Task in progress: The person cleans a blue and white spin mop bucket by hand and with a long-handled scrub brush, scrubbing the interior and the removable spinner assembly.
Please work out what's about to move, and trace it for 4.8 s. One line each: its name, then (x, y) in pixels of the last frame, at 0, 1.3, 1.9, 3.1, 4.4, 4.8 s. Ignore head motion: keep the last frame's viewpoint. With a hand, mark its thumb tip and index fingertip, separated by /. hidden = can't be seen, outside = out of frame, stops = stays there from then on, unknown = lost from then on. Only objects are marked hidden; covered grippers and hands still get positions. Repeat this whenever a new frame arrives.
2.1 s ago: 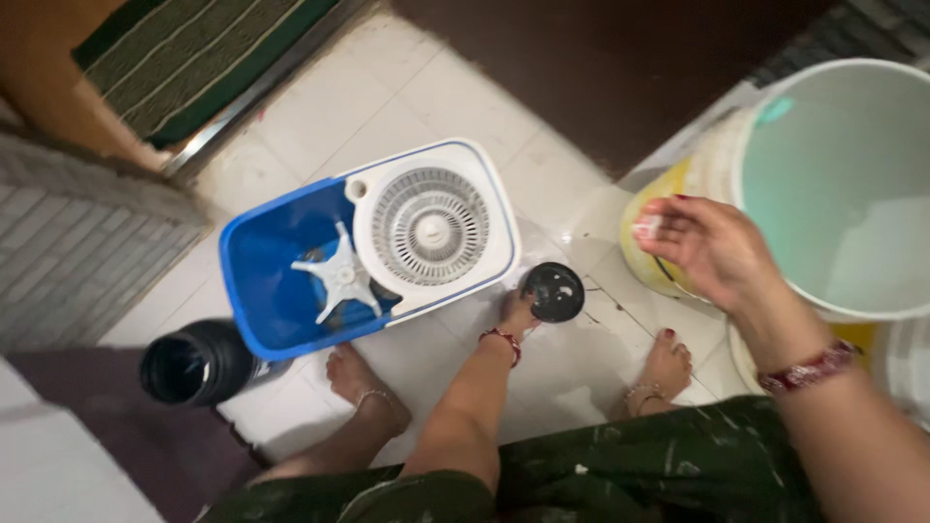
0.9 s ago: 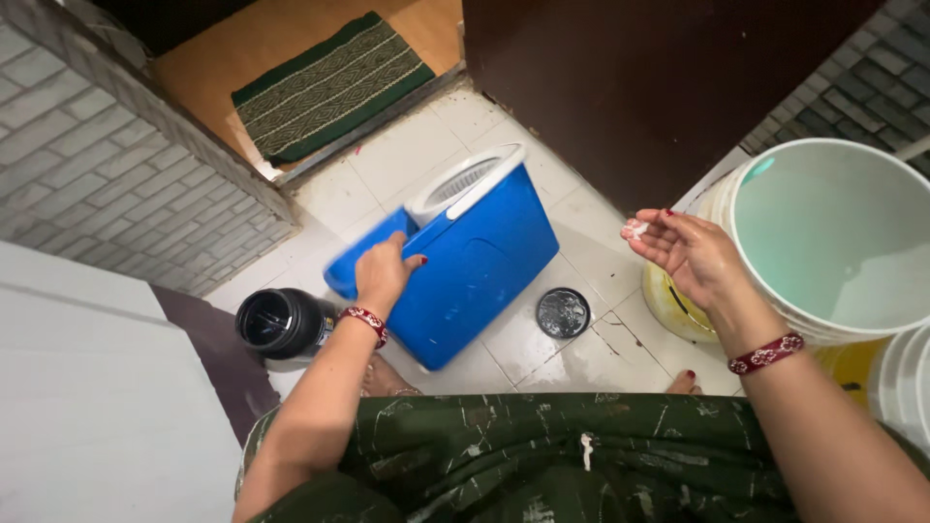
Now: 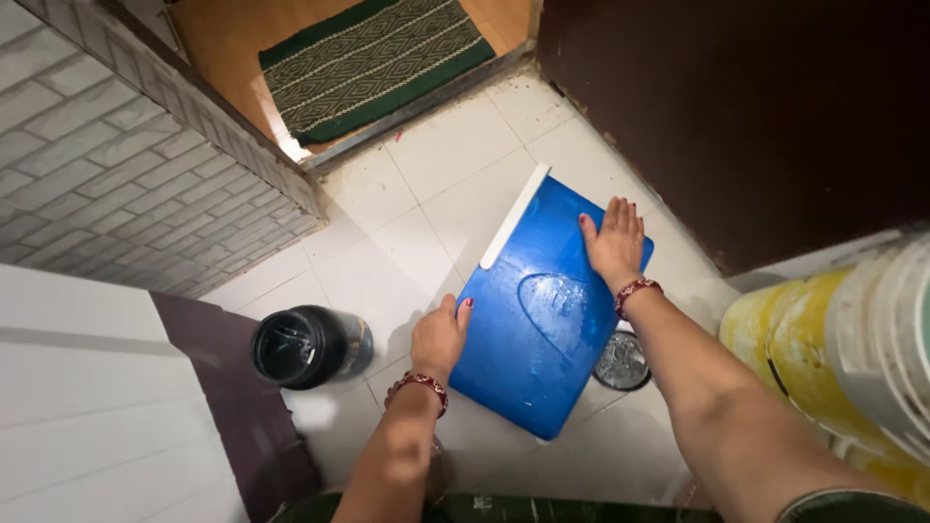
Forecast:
blue and white spin mop bucket: (545, 298) (541, 283) (544, 285) (541, 280) (595, 336) (591, 341)
left hand: (468, 302)/(451, 312) (458, 285)/(451, 300) (457, 285)/(451, 301) (444, 334)/(430, 346) (539, 290)/(510, 306) (534, 333)/(495, 278)
right hand: (576, 217)/(611, 194) (541, 354)/(538, 295) (490, 357)/(485, 306) (640, 333)/(642, 323) (768, 269)/(760, 264) (652, 320)/(642, 305)

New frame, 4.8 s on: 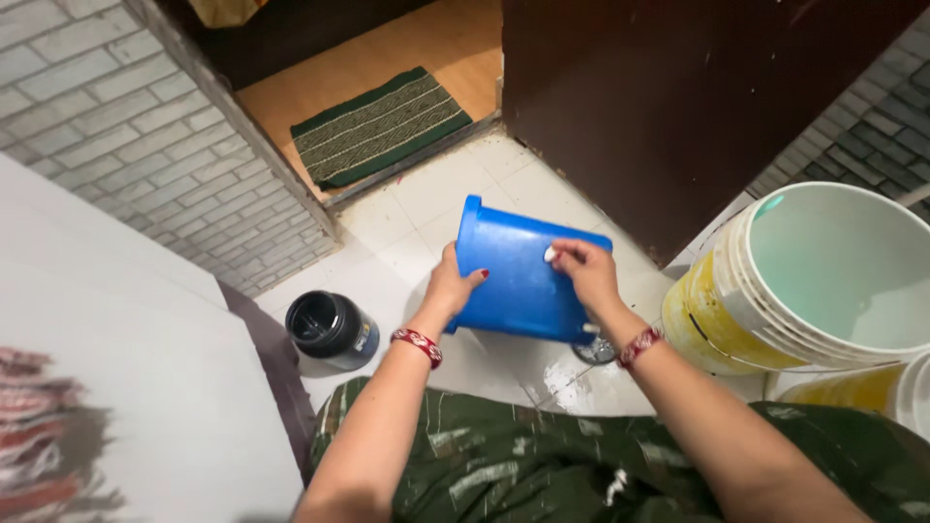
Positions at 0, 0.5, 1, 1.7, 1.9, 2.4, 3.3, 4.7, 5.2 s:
blue and white spin mop bucket: (523, 273) (502, 272) (511, 269) (519, 269) (514, 264) (523, 261) (529, 284) (523, 280) (494, 265)
teal long-handled scrub brush: (767, 230) (767, 230) (767, 230) (767, 230) (767, 230) (770, 256) (592, 181) (626, 159) (562, 239)
left hand: (484, 267)/(457, 236) (454, 240)/(451, 242) (454, 229)/(458, 230) (461, 225)/(457, 221) (457, 224)/(453, 220) (466, 222)/(448, 214) (516, 223)/(440, 176) (472, 242)/(450, 227) (448, 217)/(429, 204)
right hand: (559, 253)/(553, 246) (507, 279)/(503, 247) (562, 257)/(550, 243) (605, 244)/(590, 221) (770, 218)/(765, 211) (798, 207)/(801, 211) (864, 185)/(846, 201) (640, 193)/(638, 164) (556, 245)/(569, 219)

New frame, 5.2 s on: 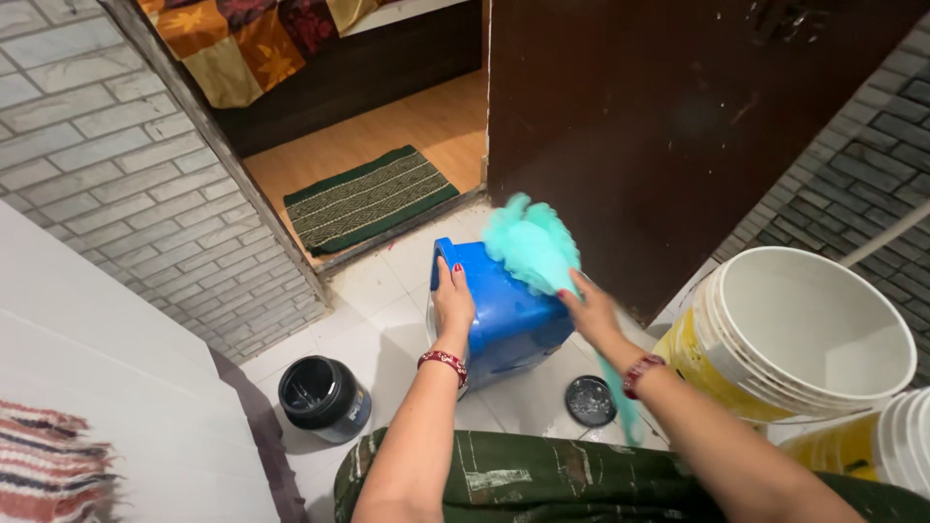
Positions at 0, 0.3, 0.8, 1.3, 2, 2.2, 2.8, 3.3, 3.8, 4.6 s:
blue and white spin mop bucket: (501, 312) (501, 309) (506, 311) (510, 303) (510, 303) (505, 303) (510, 299) (510, 296) stops
teal long-handled scrub brush: (564, 288) (545, 298) (535, 294) (526, 282) (537, 279) (595, 280) (580, 290) (547, 293) (537, 263) (551, 295)
left hand: (458, 267)/(439, 255) (452, 263)/(436, 252) (466, 267)/(431, 254) (484, 299)/(450, 270) (481, 296)/(451, 266) (479, 296)/(453, 264) (480, 289)/(454, 259) (472, 278)/(451, 259) stops
right hand: (558, 293)/(568, 270) (561, 322)/(562, 288) (537, 310)/(539, 281) (524, 296)/(532, 271) (532, 296)/(538, 271) (588, 305)/(598, 277) (570, 319)/(578, 288) (543, 320)/(549, 291) (523, 276)/(533, 253) (553, 327)/(562, 295)

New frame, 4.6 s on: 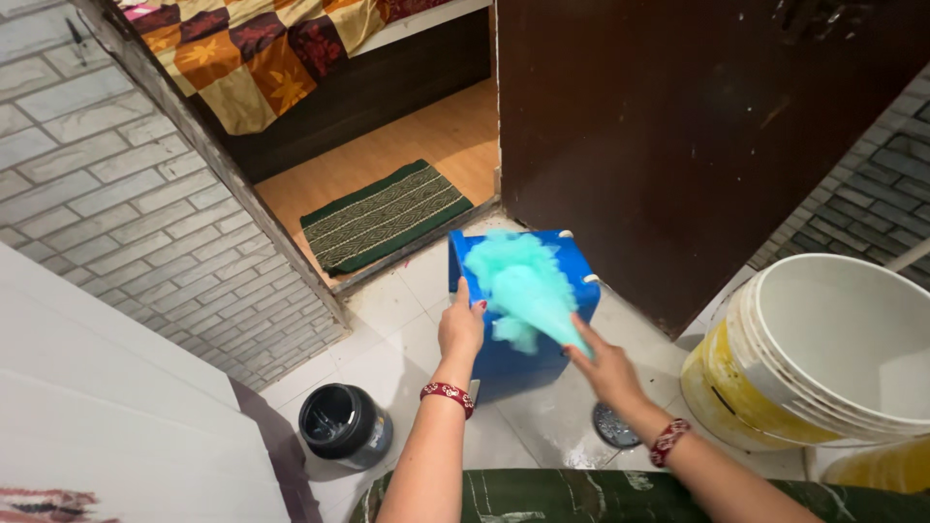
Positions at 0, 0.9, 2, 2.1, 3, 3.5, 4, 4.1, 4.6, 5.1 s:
blue and white spin mop bucket: (519, 312) (518, 309) (517, 325) (511, 317) (525, 363) (517, 341) (515, 320) stops
teal long-handled scrub brush: (557, 323) (595, 299) (605, 289) (625, 286) (607, 328) (581, 321) (513, 357) (550, 325) (516, 379) (502, 354)
left hand: (481, 302)/(461, 279) (503, 340)/(491, 330) (517, 380)/(467, 377) (516, 390)/(489, 387) (490, 371)/(481, 371) (453, 313)/(450, 303) (465, 335)/(453, 318) (481, 338)/(467, 317) (488, 351)/(472, 331) (496, 367)/(480, 337)
right hand: (565, 350)/(574, 315) (598, 311)/(611, 283) (611, 305)/(617, 277) (638, 315)/(640, 288) (612, 345)/(614, 322) (593, 339)/(594, 333) (525, 370)/(536, 360) (558, 345)/(571, 346) (527, 397)/(537, 387) (514, 377)/(514, 374)

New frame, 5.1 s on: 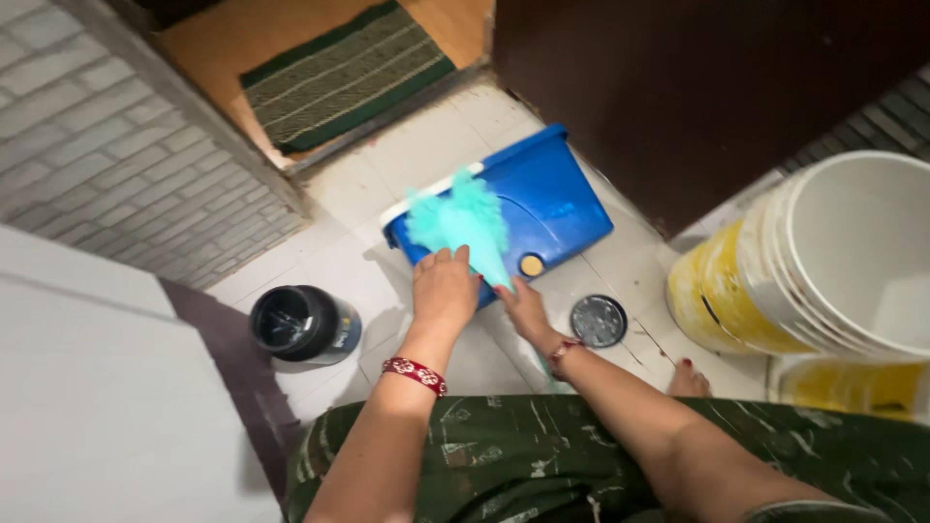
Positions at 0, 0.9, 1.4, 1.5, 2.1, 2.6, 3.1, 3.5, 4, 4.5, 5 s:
round black jar lid: (597, 321) (597, 321) (621, 274) (614, 269) (569, 208) (612, 291) (601, 312) stops
teal long-handled scrub brush: (487, 261) (451, 192) (425, 189) (422, 191) (424, 201) (420, 201) (441, 158) (492, 278) (475, 310) (536, 273) (640, 287)
left hand: (479, 282)/(462, 248) (457, 246)/(432, 207) (436, 233)/(401, 190) (435, 233)/(397, 190) (431, 249)/(397, 206) (427, 237)/(402, 202) (464, 220)/(451, 207) (474, 247)/(466, 241) (467, 246)/(463, 237) (463, 246)/(458, 235) (474, 260)/(464, 245)
right hand: (498, 286)/(498, 282) (600, 353)/(606, 346) (633, 311)/(644, 298) (626, 307)/(642, 292) (570, 238)/(592, 232) (603, 320)/(621, 318) (557, 251)/(545, 248) (523, 330)/(528, 318) (514, 349)/(520, 334) (553, 320)/(556, 318) (621, 306)/(619, 311)

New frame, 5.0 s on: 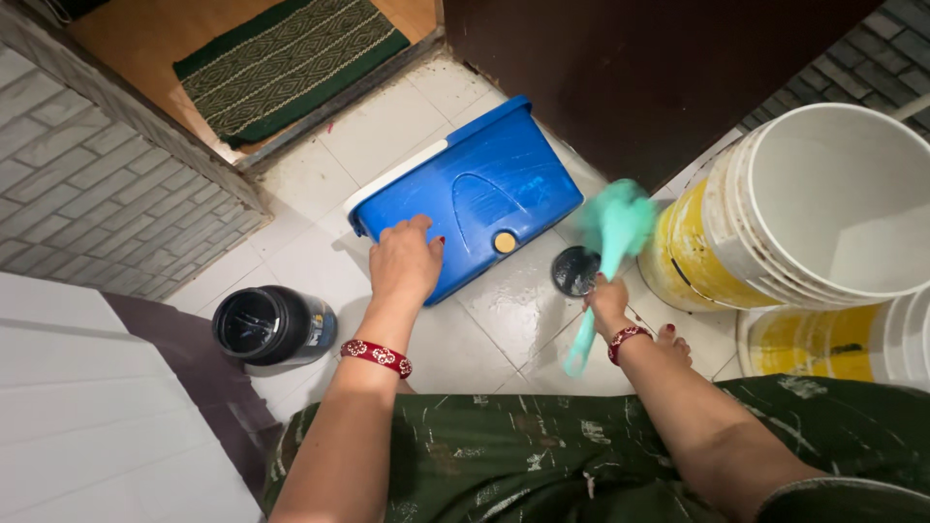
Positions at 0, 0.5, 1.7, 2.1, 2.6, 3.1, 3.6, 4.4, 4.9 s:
blue and white spin mop bucket: (468, 199) (462, 199) (466, 203) (459, 200) (459, 201) (452, 197) (447, 195) (467, 203) (469, 200)
teal long-handled scrub brush: (613, 250) (607, 266) (603, 265) (619, 262) (614, 260) (549, 271) (576, 265) (463, 259) (477, 278)
left hand: (439, 242)/(427, 226) (437, 238)/(424, 220) (429, 243)/(414, 225) (434, 239)/(419, 221) (454, 232)/(440, 216) (445, 238)/(433, 218) (450, 235)/(438, 216) (372, 220)/(363, 205) (388, 226)/(375, 210)
right hand: (597, 272)/(595, 277) (612, 289)/(615, 295) (599, 285)/(609, 290) (623, 282)/(632, 286) (613, 293)/(614, 306) (558, 296)/(562, 290) (590, 286)/(591, 300) (495, 287)/(507, 275) (512, 309)/(524, 304)

